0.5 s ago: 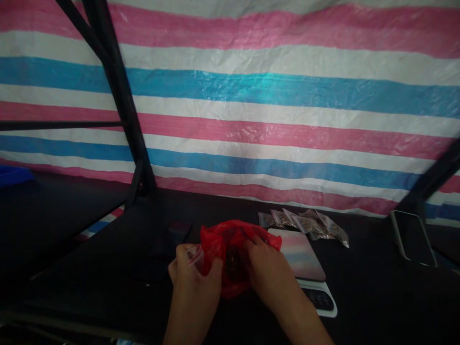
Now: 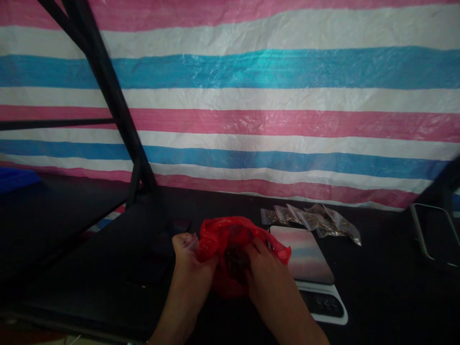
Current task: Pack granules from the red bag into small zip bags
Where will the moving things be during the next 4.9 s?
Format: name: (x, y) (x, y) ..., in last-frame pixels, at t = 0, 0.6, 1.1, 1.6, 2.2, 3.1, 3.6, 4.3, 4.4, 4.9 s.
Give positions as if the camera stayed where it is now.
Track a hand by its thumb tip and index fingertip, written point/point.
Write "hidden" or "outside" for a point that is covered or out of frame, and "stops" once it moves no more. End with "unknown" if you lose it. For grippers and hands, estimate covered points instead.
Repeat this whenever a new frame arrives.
red plastic bag: (234, 252) (235, 249) (231, 244) (226, 235) (222, 219) (222, 219) (222, 219) (222, 219) (222, 219) (235, 226)
small clear measuring cup: (239, 259) (240, 253) (238, 249) (240, 242) (246, 231) (234, 241) (227, 236) (246, 210) (243, 218) (244, 247)
small clear zip bag: (190, 243) (194, 239) (190, 238) (175, 237) (220, 243) (222, 249) (222, 245) (200, 232) (198, 240) (218, 241)
left hand: (222, 249)/(198, 237) (226, 248)/(209, 229) (221, 248)/(209, 228) (202, 226)/(187, 224) (233, 241)/(228, 228) (235, 251)/(232, 231) (231, 247)/(229, 226) (205, 224)/(202, 212) (207, 224)/(206, 219) (221, 246)/(220, 226)
right hand: (255, 270)/(240, 253) (244, 260)/(238, 246) (244, 255)/(238, 239) (244, 249)/(238, 234) (247, 237)/(239, 225) (243, 251)/(225, 236) (247, 243)/(213, 226) (250, 214)/(245, 200) (248, 217)/(240, 204) (253, 245)/(244, 243)

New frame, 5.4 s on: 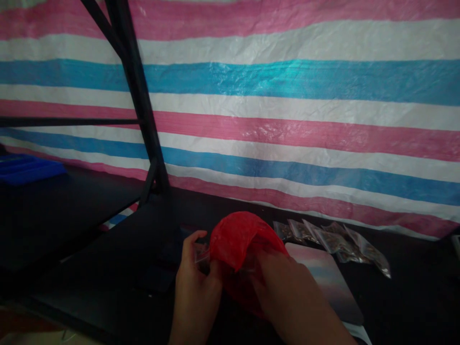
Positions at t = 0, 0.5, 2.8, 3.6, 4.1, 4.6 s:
red plastic bag: (244, 251) (253, 241) (244, 242) (244, 242) (244, 242) (253, 261)
small clear measuring cup: (249, 266) (253, 254) (247, 241) (239, 248) (258, 243) (255, 254)
small clear zip bag: (202, 255) (213, 260) (208, 240) (234, 261) (214, 255) (219, 258)
left hand: (220, 254)/(206, 233) (232, 250)/(212, 236) (216, 236)/(209, 217) (243, 256)/(227, 222) (232, 238)/(212, 227) (233, 256)/(221, 231)
right hand: (263, 275)/(250, 269) (267, 261)/(250, 248) (249, 250)/(237, 236) (252, 253)/(221, 240) (262, 246)/(252, 243) (269, 261)/(246, 249)

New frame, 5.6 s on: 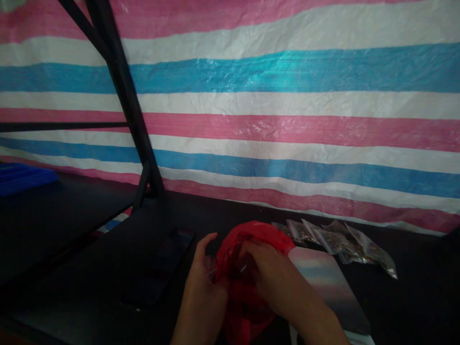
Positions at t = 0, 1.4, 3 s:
small clear measuring cup: (246, 267) (239, 247) (246, 267)
small clear zip bag: (211, 268) (201, 257) (193, 284)
left hand: (234, 270)/(216, 235) (225, 251)/(202, 223) (228, 270)/(204, 236)
right hand: (260, 275)/(240, 268) (248, 261)/(230, 247) (256, 277)/(237, 257)

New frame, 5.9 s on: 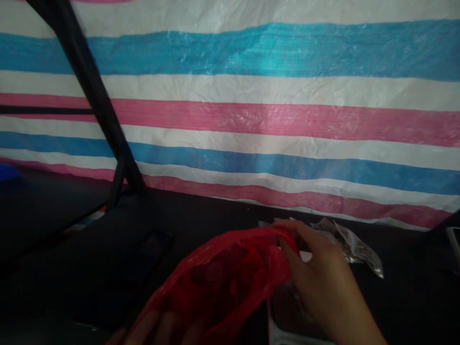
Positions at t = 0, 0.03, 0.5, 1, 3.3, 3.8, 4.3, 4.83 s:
red plastic bag: (219, 283) (224, 284) (216, 286) (204, 293) (207, 267) stops
small clear zip bag: (302, 309) (302, 309) hidden hidden (365, 318) (300, 286) (295, 285) (292, 286)
right hand: (279, 237)/(268, 226) (283, 238)/(271, 225) (277, 267)/(269, 238) (245, 258)/(229, 268) (350, 266)/(343, 249) (308, 260)/(310, 232) (304, 249)/(309, 235) (294, 251)/(294, 234)

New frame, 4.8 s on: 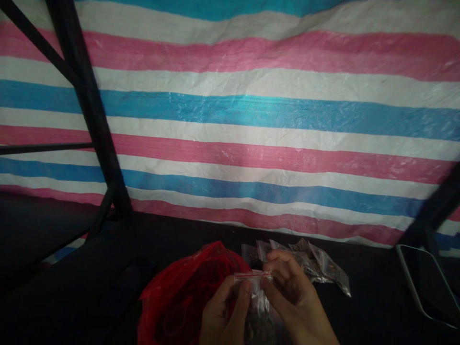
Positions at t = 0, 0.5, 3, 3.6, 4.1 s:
red plastic bag: (188, 297) (188, 297) (197, 303) (201, 302) (195, 310)
small clear zip bag: (258, 308) (249, 301) hidden hidden hidden
left hand: (252, 277)/(256, 281) (245, 272)/(250, 280) (156, 289)/(173, 267) (154, 306)/(183, 279) (145, 341)/(179, 288)
right hand: (260, 275)/(265, 259) (254, 275)/(259, 253) (238, 278)/(220, 279) (227, 291)/(222, 288) (211, 314)/(213, 286)

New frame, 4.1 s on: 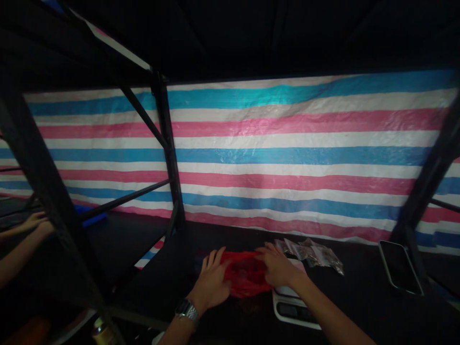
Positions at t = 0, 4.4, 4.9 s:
left hand: (226, 281)/(234, 261) (341, 303)/(340, 301) unknown

